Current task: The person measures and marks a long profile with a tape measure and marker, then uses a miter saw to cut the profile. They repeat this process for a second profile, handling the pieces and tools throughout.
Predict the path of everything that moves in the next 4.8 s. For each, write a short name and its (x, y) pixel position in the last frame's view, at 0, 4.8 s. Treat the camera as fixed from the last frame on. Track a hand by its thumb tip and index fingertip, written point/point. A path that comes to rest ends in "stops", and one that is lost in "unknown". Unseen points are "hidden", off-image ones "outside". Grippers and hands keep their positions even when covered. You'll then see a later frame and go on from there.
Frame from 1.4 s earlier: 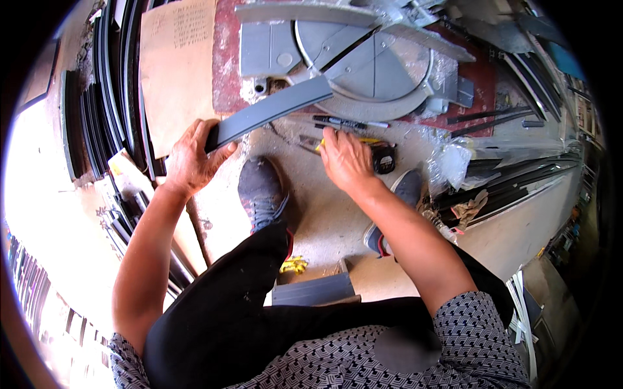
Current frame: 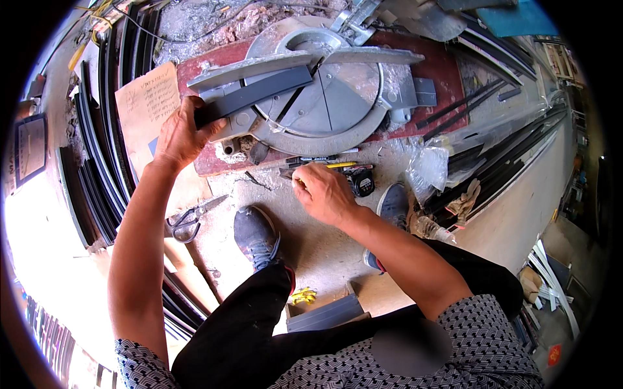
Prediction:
long dark gray profile: (234, 101) (238, 88)
left hand: (223, 122)/(200, 105) (230, 108)/(195, 104)

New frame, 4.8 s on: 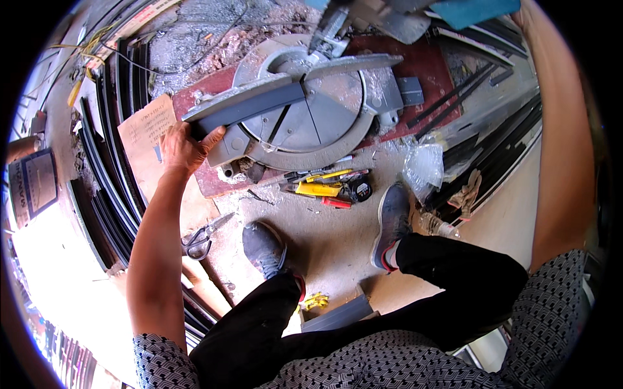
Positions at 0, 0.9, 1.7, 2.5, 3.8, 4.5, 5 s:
miter saw with teal handle: hidden outside (364, 33) (324, 80) (324, 76) (305, 101) (298, 109)
left hand: (225, 134)/(193, 133) (228, 132)/(196, 130) (230, 131)/(199, 126) stops

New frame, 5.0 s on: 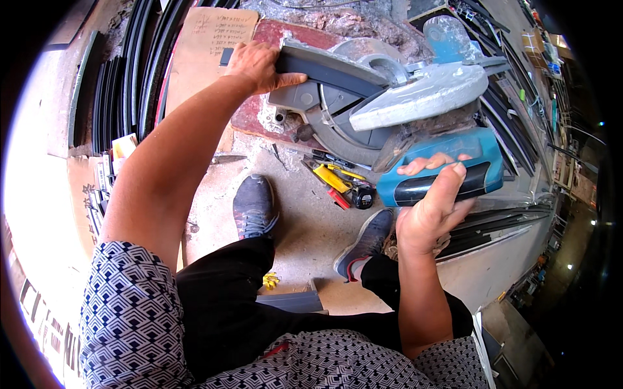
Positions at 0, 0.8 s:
right hand: (456, 165)/(454, 148) (436, 166)/(441, 153)

